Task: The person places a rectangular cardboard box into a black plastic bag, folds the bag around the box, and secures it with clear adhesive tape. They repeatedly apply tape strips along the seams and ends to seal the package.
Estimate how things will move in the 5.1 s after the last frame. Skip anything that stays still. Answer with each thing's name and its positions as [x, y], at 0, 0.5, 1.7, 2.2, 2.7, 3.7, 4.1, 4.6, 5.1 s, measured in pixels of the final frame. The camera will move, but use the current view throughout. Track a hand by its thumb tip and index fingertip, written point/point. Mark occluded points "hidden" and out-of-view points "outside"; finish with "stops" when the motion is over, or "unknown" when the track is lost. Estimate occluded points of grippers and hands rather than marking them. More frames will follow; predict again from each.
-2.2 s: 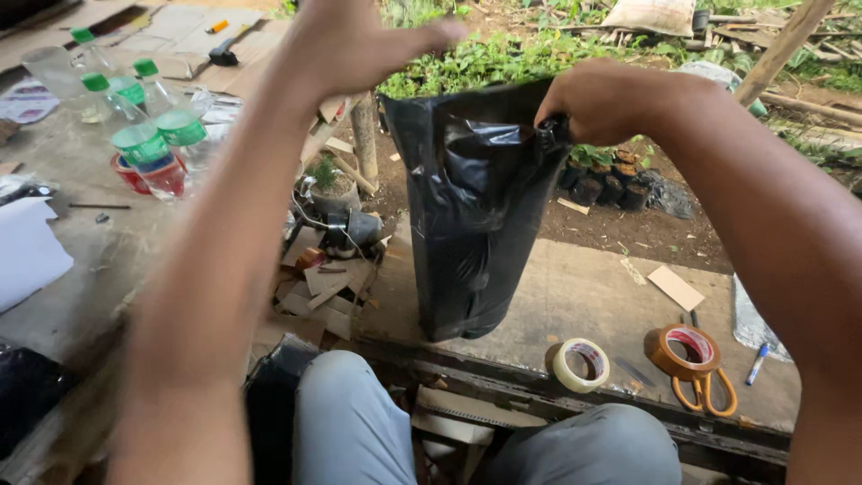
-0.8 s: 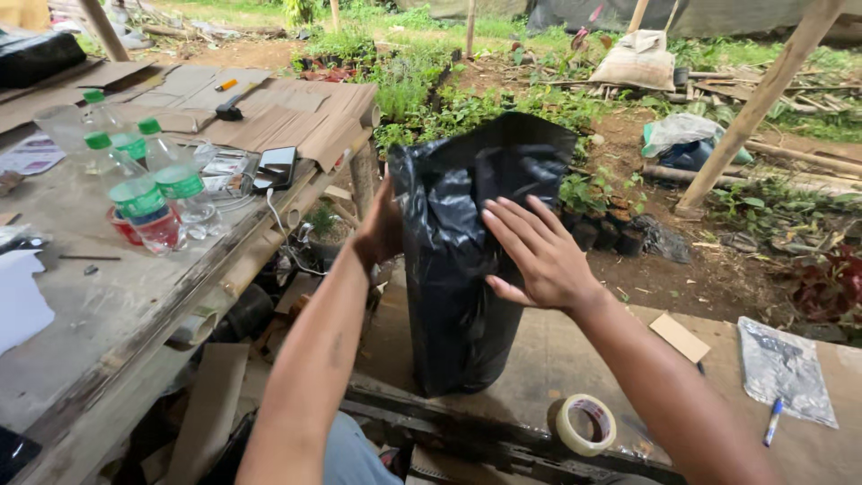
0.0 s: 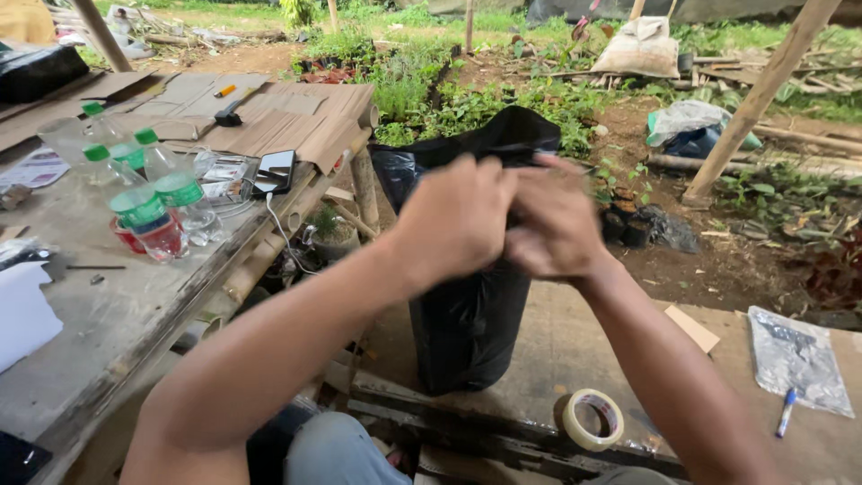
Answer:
box wrapped in black plastic bag: [469, 276] [479, 261] [469, 258] [467, 273] [469, 263] [470, 267] [484, 271] stops
left hand: [500, 209]/[500, 187] [517, 214]/[497, 162] [478, 74]/[472, 71] [409, 203]/[413, 211] [454, 214]/[448, 214] [449, 202]/[398, 173] [469, 216]/[431, 173] [477, 241]/[485, 237] [503, 279]/[490, 219]
right hand: [514, 234]/[517, 192] [594, 183]/[537, 170] [543, 203]/[504, 178] [546, 196]/[489, 157] [516, 188]/[511, 176] [491, 193]/[487, 150] [506, 208]/[505, 149] [509, 209]/[494, 198] [507, 165]/[500, 169]

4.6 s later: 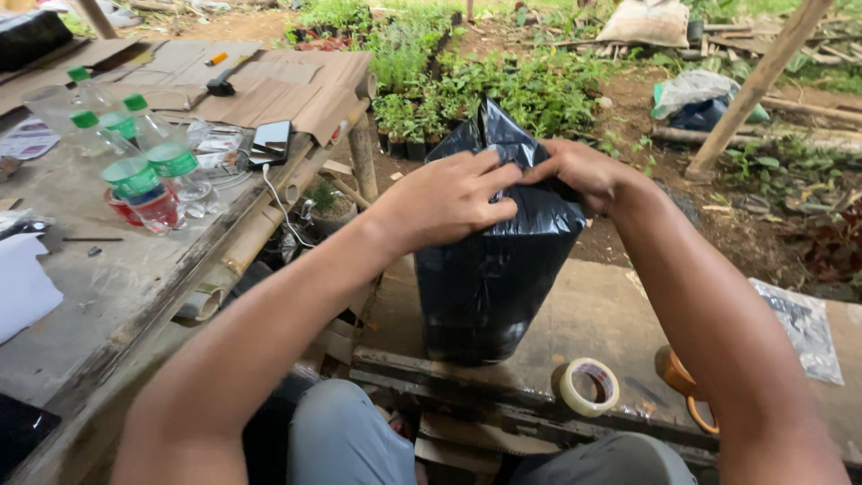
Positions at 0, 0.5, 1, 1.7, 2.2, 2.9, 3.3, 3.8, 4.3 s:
left hand: [485, 209]/[493, 206] [511, 248]/[499, 187] [512, 223]/[500, 178] [489, 195]/[476, 182] [481, 191]/[482, 139] [482, 192]/[482, 173] [473, 195]/[489, 178] [513, 224]/[500, 168] [496, 191]/[486, 173]
right hand: [517, 179]/[502, 168] [516, 132]/[509, 139] [502, 113]/[486, 120] [497, 162]/[489, 153] [506, 186]/[492, 172] [514, 245]/[491, 177] [521, 241]/[499, 187] [527, 230]/[507, 191] [611, 247]/[611, 242]

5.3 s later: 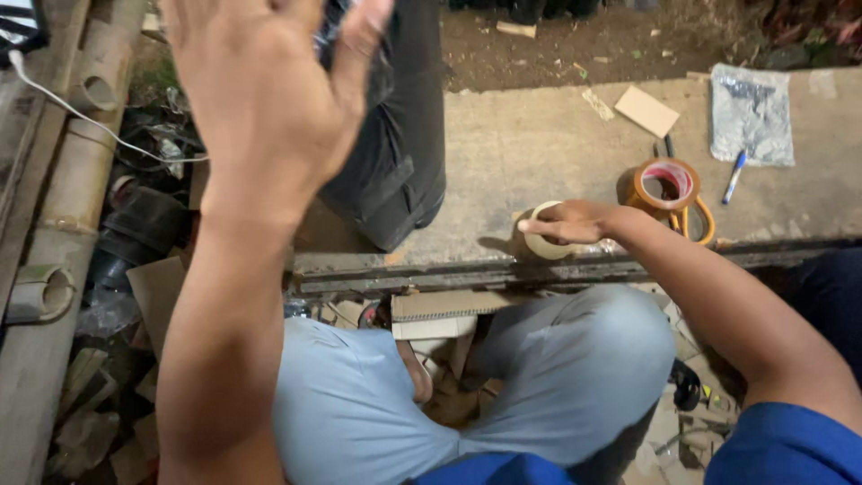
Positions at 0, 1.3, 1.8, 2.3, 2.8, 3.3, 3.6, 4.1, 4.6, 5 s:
box wrapped in black plastic bag: [388, 135] [323, 165] [326, 152] [329, 150] [314, 158] [316, 163] [331, 153] [335, 149] [343, 117] [357, 124]
roll of clear tape: [550, 230] [474, 8] [437, 48] outside outside [435, 47] [419, 61] [413, 71] [360, 76] [396, 66]
left hand: [374, 31]/outside [397, 138]/outside [394, 159]/[359, 12] [390, 110]/[330, 3] [379, 81]/outside [394, 147]/outside [375, 148]/[355, 17] [365, 150]/[357, 27] [310, 146]/[317, 66] [324, 133]/[330, 34]
right hand: [534, 222]/[532, 225] [520, 108]/outside [513, 112]/[488, 21] [482, 43]/outside outside outside [477, 115]/outside [498, 67]/[465, 2] [450, 4]/[436, 28] outside

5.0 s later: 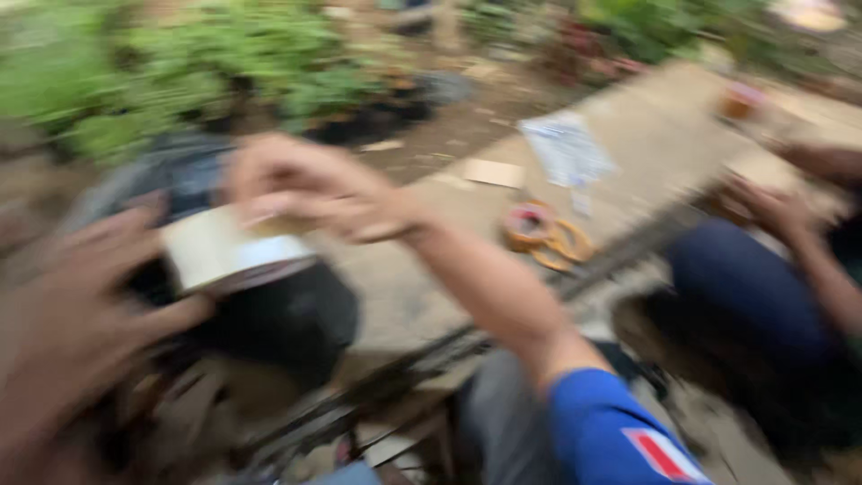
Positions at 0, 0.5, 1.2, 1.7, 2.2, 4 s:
box wrapped in black plastic bag: [236, 290] [205, 323] [191, 353] [172, 344] stops
roll of clear tape: [236, 251] [111, 99] [94, 175] [116, 192] [101, 175] [101, 150]
left hand: [212, 306]/[194, 239] [203, 262]/[179, 211] [215, 269]/[201, 242] [97, 120]/[77, 113] [103, 162]/[122, 156] [12, 211]/[33, 216]
right hand: [264, 205]/[249, 208] outside [79, 91]/[98, 89] [88, 93]/[102, 78] [88, 136]/[147, 151] [109, 118]/[122, 128]

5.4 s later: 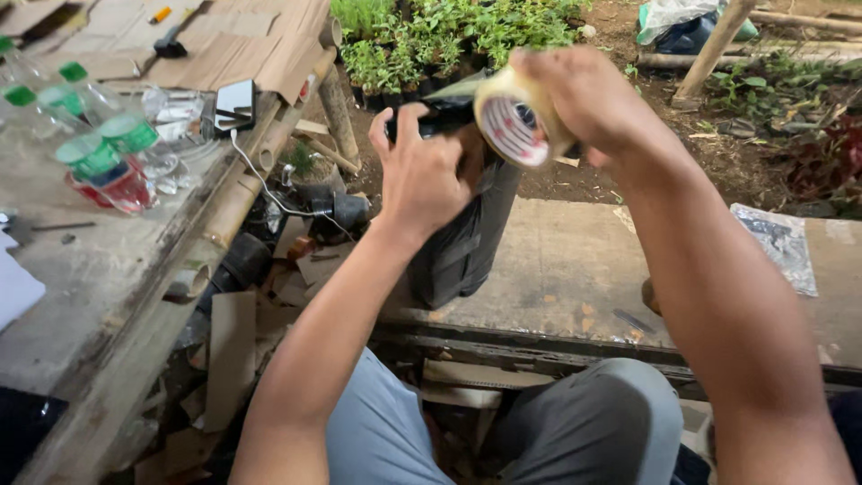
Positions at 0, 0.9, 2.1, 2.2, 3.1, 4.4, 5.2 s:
box wrapped in black plastic bag: [465, 202] [457, 194] [398, 172] [387, 169] [473, 254] [475, 261] [462, 266]
roll of clear tape: [521, 117] [513, 188] [407, 176] [396, 169] [400, 223] [423, 226] [599, 248]
left hand: [466, 161]/[461, 147] [453, 126]/[441, 92] [364, 175]/[395, 129] [350, 180]/[378, 129] [383, 255]/[380, 231] [379, 228]/[374, 231] [379, 231]/[371, 232]
right hand: [523, 64]/[519, 112] [526, 148]/[510, 169] [483, 223]/[490, 210] [489, 225]/[493, 218] [585, 229]/[572, 235] [433, 236]/[436, 222] [599, 234]/[609, 249]

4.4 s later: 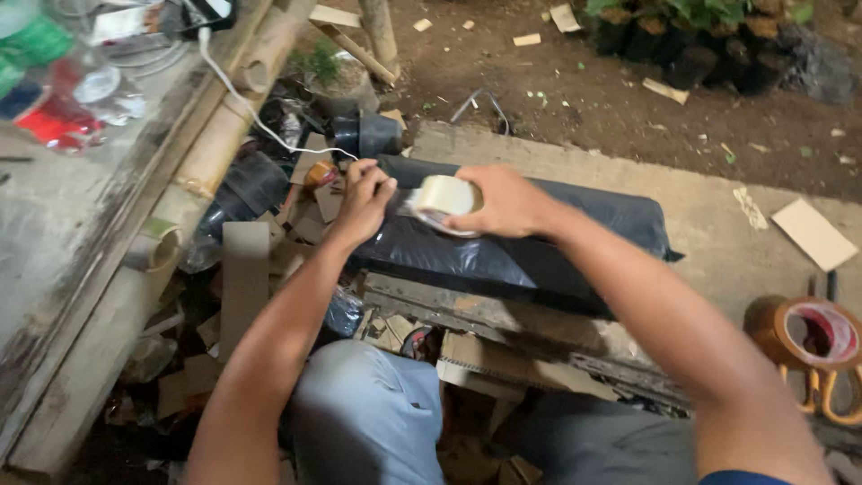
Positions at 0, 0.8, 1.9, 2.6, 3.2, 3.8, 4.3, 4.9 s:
box wrapped in black plastic bag: [512, 236] [497, 235] [513, 234] [506, 222] [526, 178] [573, 239] [534, 260] [533, 317]
roll of clear tape: [447, 205] [690, 256] [670, 277] [680, 312] [764, 104] outside outside [702, 35]
left hand: [394, 181]/[387, 183] [392, 185]/[382, 185] [698, 356]/[653, 250] [647, 329]/[702, 315] [640, 255]/[769, 57] [639, 312]/outside [553, 251]/outside [554, 285]/outside
right hand: [458, 223]/[467, 198] [696, 238]/[704, 260] [681, 261]/[681, 272] [653, 222]/[625, 234] [761, 42]/[643, 23] [859, 15]/outside [574, 290]/[589, 245] [615, 228]/[650, 212]

